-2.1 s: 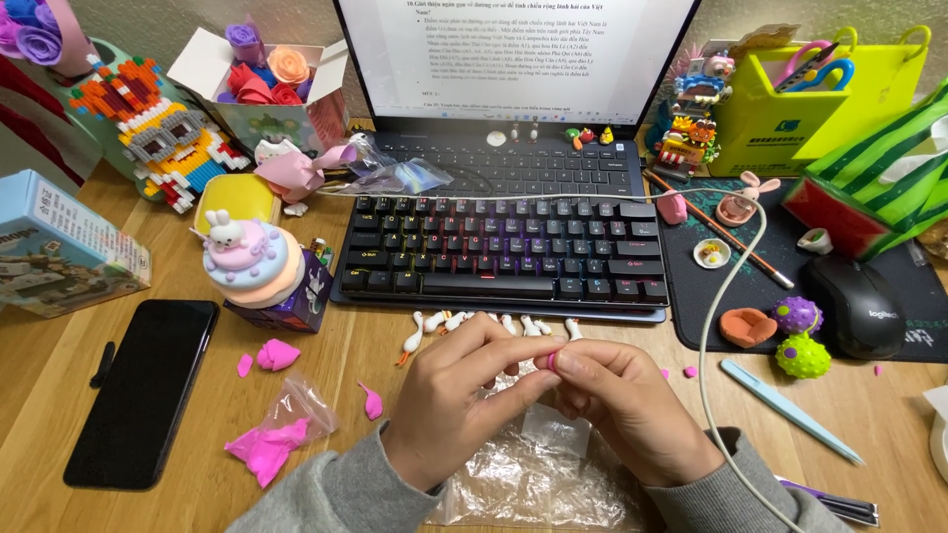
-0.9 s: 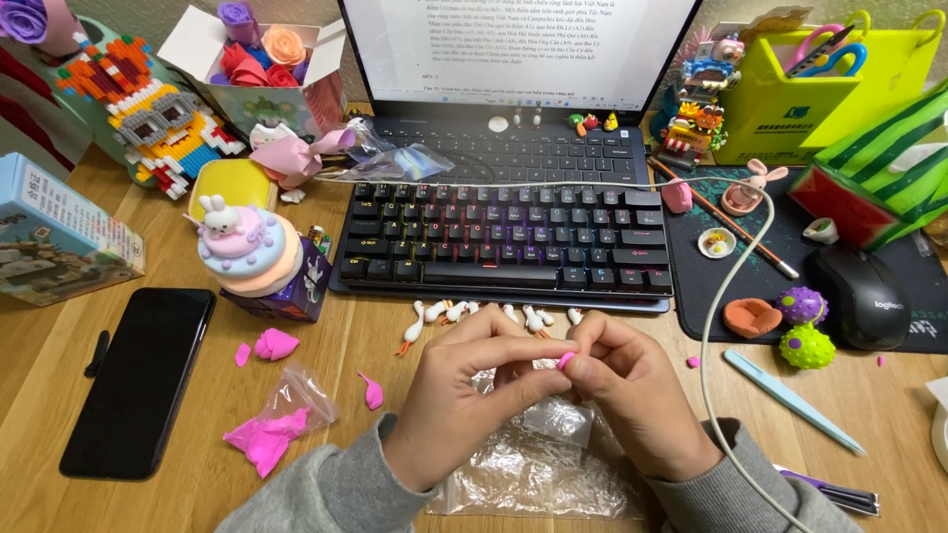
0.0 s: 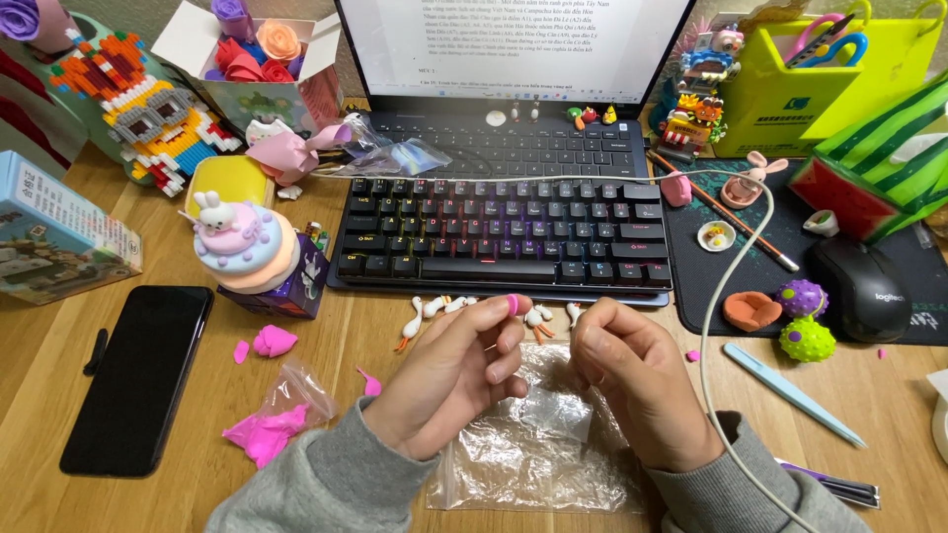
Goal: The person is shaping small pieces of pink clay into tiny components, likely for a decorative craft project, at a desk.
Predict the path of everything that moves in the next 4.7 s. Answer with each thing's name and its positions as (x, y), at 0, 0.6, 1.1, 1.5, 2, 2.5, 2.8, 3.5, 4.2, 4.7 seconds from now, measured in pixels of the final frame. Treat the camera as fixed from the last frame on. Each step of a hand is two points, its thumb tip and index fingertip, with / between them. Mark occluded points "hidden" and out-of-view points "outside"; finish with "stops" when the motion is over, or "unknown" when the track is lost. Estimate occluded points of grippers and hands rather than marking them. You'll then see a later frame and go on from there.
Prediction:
small flattened pink clay piece: (512, 305) (526, 312) (538, 324) (546, 325) (558, 363) (557, 358) (553, 356) (554, 369) stops
left hand: (510, 301)/(530, 306) (519, 310)/(541, 318) (535, 324)/(550, 337) (538, 328)/(556, 329) (570, 380)/(568, 363) (562, 372)/(567, 358) (558, 363)/(561, 357) (563, 379)/(562, 357) (558, 375)/(565, 357) (555, 370)/(562, 352)
right hand: (583, 331)/(593, 357) (594, 321)/(596, 358) (590, 324)/(600, 361) (599, 316)/(600, 354) (606, 313)/(596, 350) (607, 314)/(593, 346) (608, 314)/(594, 350) (593, 329)/(559, 346) (564, 372)/(533, 379) (567, 369)/(536, 379)

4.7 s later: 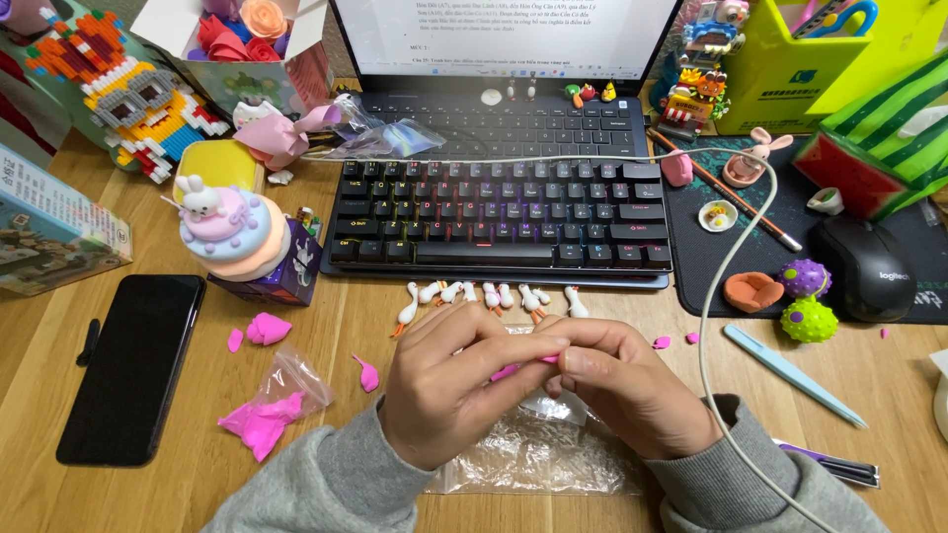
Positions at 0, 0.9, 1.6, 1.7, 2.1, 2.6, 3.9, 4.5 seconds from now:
small flattened pink clay piece: (550, 358) (536, 302) (548, 318) (555, 317) (554, 320) (555, 317) (538, 329) (549, 327)
left hand: (551, 358)/(557, 339) (502, 292)/(539, 317) (515, 300)/(567, 306) (532, 318)/(566, 307) (552, 338)/(556, 323) (550, 334)/(559, 319) (538, 344)/(545, 335) (538, 341)/(552, 329)
right hand: (563, 357)/(532, 366) (582, 314)/(569, 289) (566, 324)/(557, 305) (569, 318)/(562, 306) (564, 322)/(552, 314) (563, 323)/(546, 298) (550, 332)/(546, 314) (547, 342)/(538, 298)

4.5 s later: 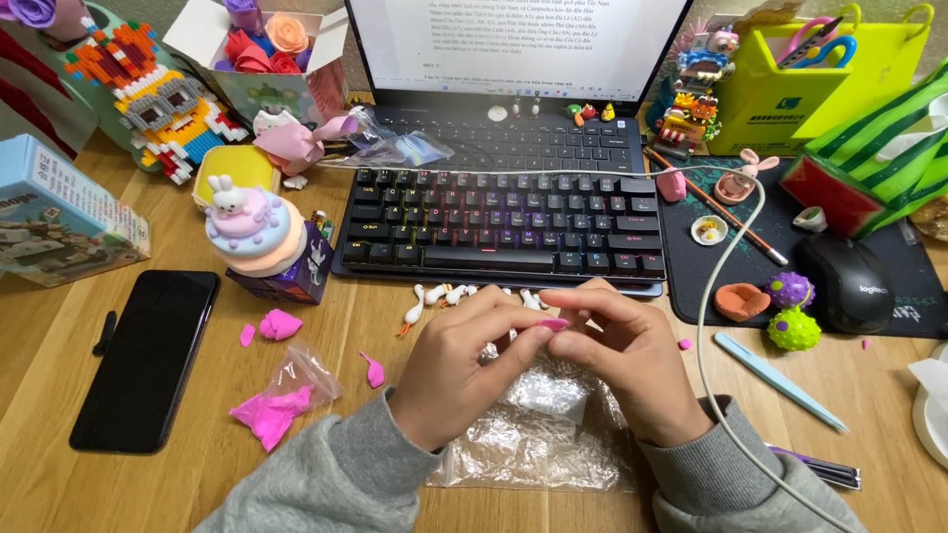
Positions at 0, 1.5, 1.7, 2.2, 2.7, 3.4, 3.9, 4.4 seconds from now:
right hand: (550, 338)/(542, 297) (557, 330)/(553, 318) (560, 323)/(553, 317) (551, 340)/(547, 315) (557, 336)/(553, 316) (559, 335)/(557, 317) (551, 339)/(544, 304) (559, 326)/(552, 323)

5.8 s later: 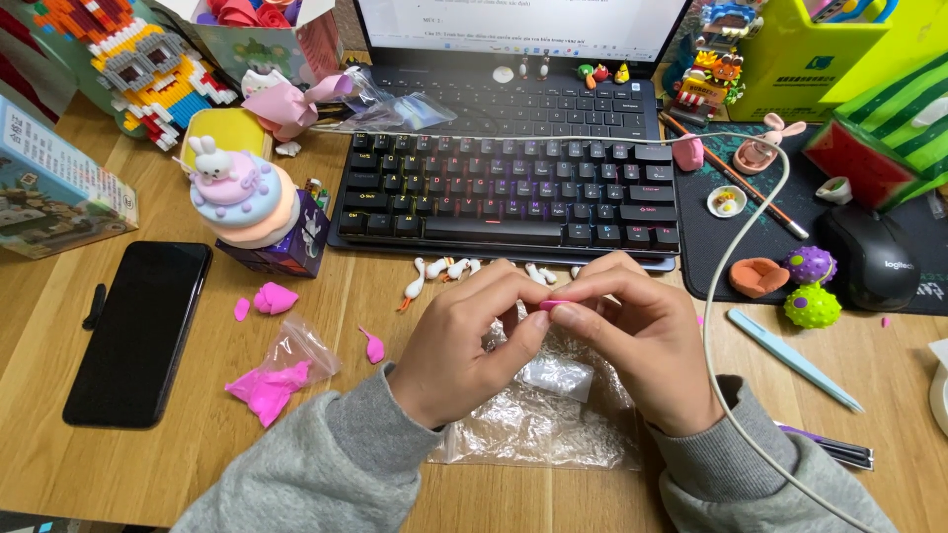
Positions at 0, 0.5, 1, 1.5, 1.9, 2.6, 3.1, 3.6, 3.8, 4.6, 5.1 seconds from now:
small flattened pink clay piece: (552, 303) (555, 293) (559, 298) (558, 300) (556, 299) (554, 298) (557, 293) (565, 298) (563, 298) (562, 292) (556, 283)
left hand: (547, 315)/(556, 315) (551, 308)/(561, 298) (556, 318)/(563, 302) (550, 310)/(551, 310) (553, 314)/(562, 300) (554, 315)/(562, 301) (554, 319)/(567, 303) (558, 311)/(570, 301) (558, 310)/(567, 304) (556, 309)/(563, 297) (551, 299)/(559, 294)
right hand: (558, 312)/(558, 299) (558, 316)/(551, 278) (564, 304)/(560, 293) (555, 316)/(549, 289) (566, 305)/(562, 295) (561, 299)/(561, 290) (559, 295)/(567, 270) (578, 306)/(552, 272) (574, 304)/(558, 277) (571, 296)/(567, 265) (570, 292)/(566, 284)

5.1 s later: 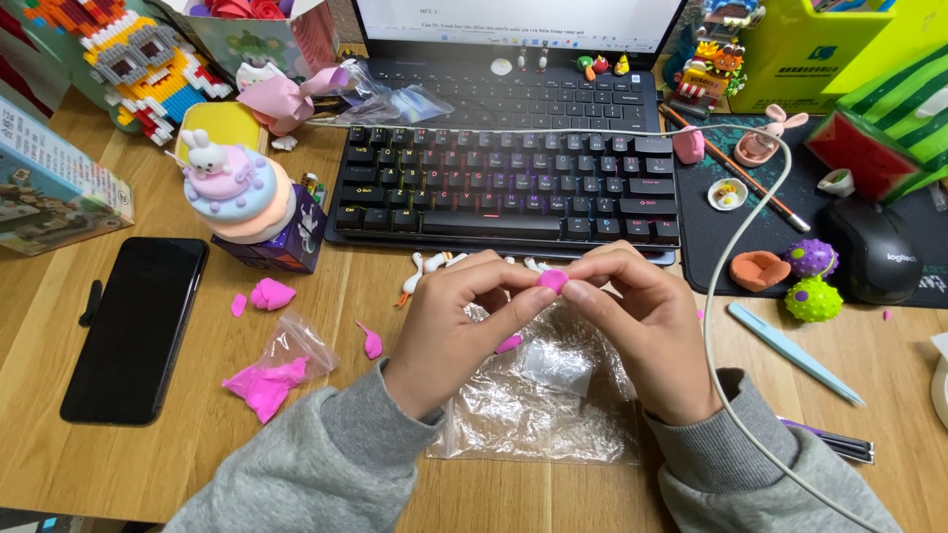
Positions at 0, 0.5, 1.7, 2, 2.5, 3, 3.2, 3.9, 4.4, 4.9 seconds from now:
small flattened pink clay piece: (552, 280) (545, 279) (506, 261) (502, 250) (503, 250) (547, 296) (545, 305) (549, 293) (546, 299) (551, 291)
left hand: (547, 296)/(556, 291) (544, 292)/(548, 268) (525, 277)/(521, 263) (520, 271)/(522, 249) (522, 263)/(535, 272) (563, 319)/(569, 314) (563, 329)/(569, 328) (557, 311)/(564, 308) (555, 315)/(558, 318) (555, 313)/(561, 305)
right hand: (567, 289)/(562, 281) (567, 287)/(551, 275) (592, 268)/(567, 272) (591, 269)/(567, 273) (590, 268)/(566, 274) (574, 282)/(548, 264) (553, 303)/(543, 292) (562, 296)/(552, 282) (561, 300)/(556, 295) (558, 298)/(552, 286)

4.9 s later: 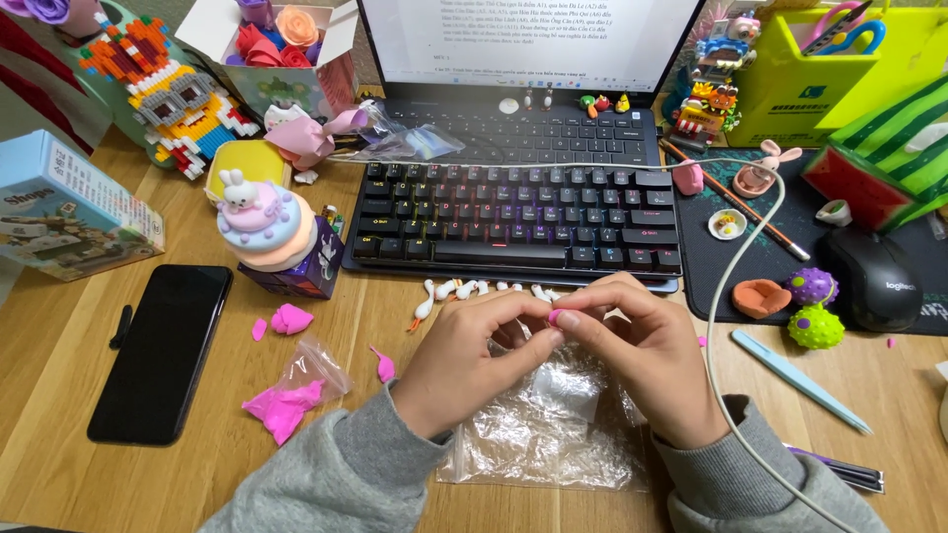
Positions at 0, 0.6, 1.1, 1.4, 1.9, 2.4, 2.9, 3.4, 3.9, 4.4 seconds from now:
small flattened pink clay piece: (555, 315) (560, 315) (564, 315) (569, 311) (566, 311) (568, 312) (566, 320) (578, 307) (574, 308) (630, 287)
left hand: (559, 336)/(565, 328) (552, 323)/(561, 319) (559, 344)/(570, 321) (562, 346)/(574, 321) (559, 345)/(578, 324) (546, 334)/(580, 315) (548, 342)/(579, 320) (520, 310)/(582, 310) (508, 285)/(584, 312) (507, 290)/(589, 302)
right hand: (562, 322)/(556, 310) (562, 332)/(556, 300) (568, 327)/(563, 312) (566, 320)/(563, 294) (562, 318)/(559, 301) (564, 318)/(569, 287) (565, 324)/(570, 280) (572, 309)/(576, 275) (569, 311)/(584, 274) (635, 282)/(583, 268)

